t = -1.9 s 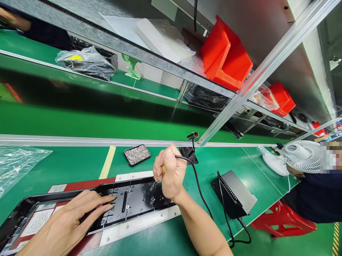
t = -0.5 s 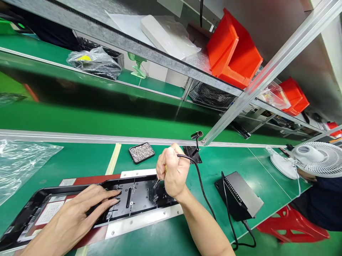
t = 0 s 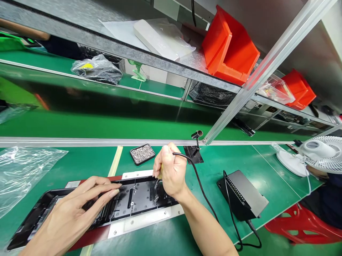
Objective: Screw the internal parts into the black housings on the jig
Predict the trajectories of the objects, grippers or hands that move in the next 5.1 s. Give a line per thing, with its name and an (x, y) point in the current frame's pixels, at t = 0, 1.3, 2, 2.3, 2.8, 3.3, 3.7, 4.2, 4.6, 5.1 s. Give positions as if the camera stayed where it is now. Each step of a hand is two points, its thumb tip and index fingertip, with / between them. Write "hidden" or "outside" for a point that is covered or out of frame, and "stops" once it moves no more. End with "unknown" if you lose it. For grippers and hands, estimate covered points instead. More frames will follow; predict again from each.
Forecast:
yellow-handled corded soldering iron: (163, 168) (159, 161) (161, 159) stops
left hand: (116, 193)/(121, 186) (155, 135)/(162, 158) (154, 135)/(157, 162) (155, 135)/(160, 159) (153, 138)/(150, 161) (153, 138)/(152, 163) (155, 138)/(154, 163) (154, 139)/(153, 164) (154, 139)/(156, 163) (156, 140)/(157, 162)
right hand: (161, 148)/(158, 166) (150, 149)/(141, 159) (153, 148)/(157, 161) (153, 148)/(156, 161) (152, 150)/(154, 160) stops

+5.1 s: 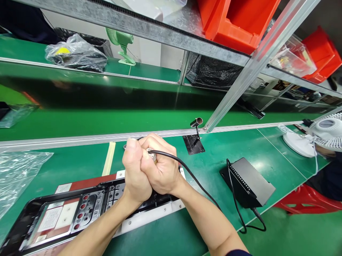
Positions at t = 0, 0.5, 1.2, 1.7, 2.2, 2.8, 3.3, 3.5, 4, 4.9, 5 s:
left hand: (136, 137)/(146, 162) (132, 136)/(134, 165) (136, 138)/(147, 161) (136, 137)/(143, 162) (133, 139)/(140, 164) (133, 138)/(143, 163) (133, 137)/(139, 164) (131, 139)/(142, 165) (134, 138)/(147, 163) (139, 138)/(137, 164) (139, 138)/(142, 162)

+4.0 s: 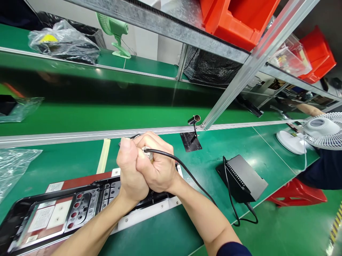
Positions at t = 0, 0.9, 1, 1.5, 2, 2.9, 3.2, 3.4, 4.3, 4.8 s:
yellow-handled corded soldering iron: (147, 157) (147, 157) (148, 157) (148, 158) (149, 157) (145, 167) (143, 171) (145, 170) (135, 174) (135, 175)
left hand: (129, 136)/(143, 162) (134, 136)/(133, 162) (135, 136)/(138, 160) (129, 136)/(136, 162) (129, 137)/(147, 158) (128, 144)/(148, 165) unknown
right hand: (129, 150)/(138, 160) (131, 149)/(137, 159) (132, 149)/(137, 159) (134, 149)/(139, 160) (134, 149)/(139, 159) (141, 149)/(142, 163) (146, 149)/(148, 169) (146, 148)/(149, 166) (146, 141)/(155, 163) (145, 142)/(154, 164)

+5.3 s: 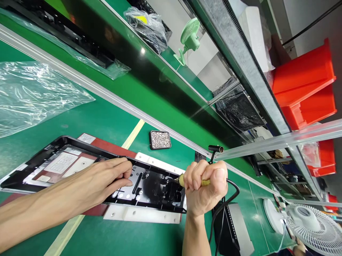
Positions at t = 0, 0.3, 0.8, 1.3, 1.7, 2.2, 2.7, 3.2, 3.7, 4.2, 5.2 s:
left hand: (131, 177)/(117, 185) (133, 176)/(117, 183) (131, 177)/(116, 183) (132, 176)/(116, 183) (131, 177)/(116, 184) (133, 176)/(117, 183) (132, 176)/(118, 183) (131, 177)/(119, 183) (131, 177)/(120, 183) (133, 176)/(126, 182) (132, 178)/(130, 183)

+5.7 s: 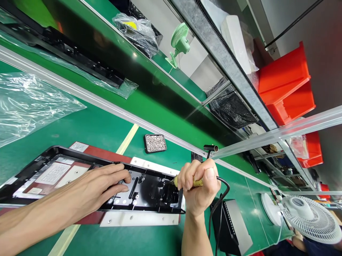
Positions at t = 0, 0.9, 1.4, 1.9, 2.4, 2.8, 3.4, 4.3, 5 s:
yellow-handled corded soldering iron: (182, 181) (183, 183) (183, 181) (184, 186) (162, 193) (153, 195) (152, 199) (166, 196) (168, 191)
left hand: (129, 180)/(126, 188) (131, 184)/(126, 186) (130, 183)/(126, 185) (130, 181)/(126, 186) (129, 180)/(127, 185) (129, 180)/(127, 186) (128, 180)/(127, 186) (177, 176)/(181, 187) (170, 163)/(177, 185)
right hand: (206, 165)/(198, 183) (204, 169)/(198, 186) (209, 165)/(200, 184) (227, 168)/(212, 191) (202, 168)/(188, 195) (195, 169)/(181, 197) (181, 172)/(170, 198) (166, 175)/(155, 185) (162, 180)/(145, 177)

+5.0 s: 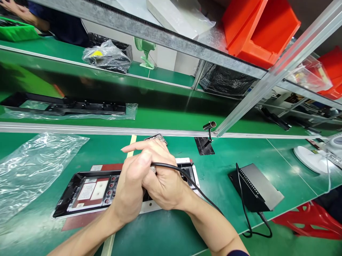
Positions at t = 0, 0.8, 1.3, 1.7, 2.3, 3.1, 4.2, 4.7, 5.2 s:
left hand: (146, 151)/(166, 167) (151, 151)/(165, 164) (151, 152)/(166, 169) (151, 152)/(165, 169) (149, 152)/(172, 162) (152, 152)/(180, 165) (146, 153)/(171, 169) (147, 154)/(171, 165) (146, 152)/(170, 169)
right hand: (133, 165)/(126, 168) (138, 162)/(128, 166) (129, 165)/(110, 154) (134, 160)/(115, 168) (131, 162)/(117, 170) (136, 161)/(124, 163) (131, 162)/(121, 167) (130, 162)/(119, 168) (131, 164)/(118, 165)

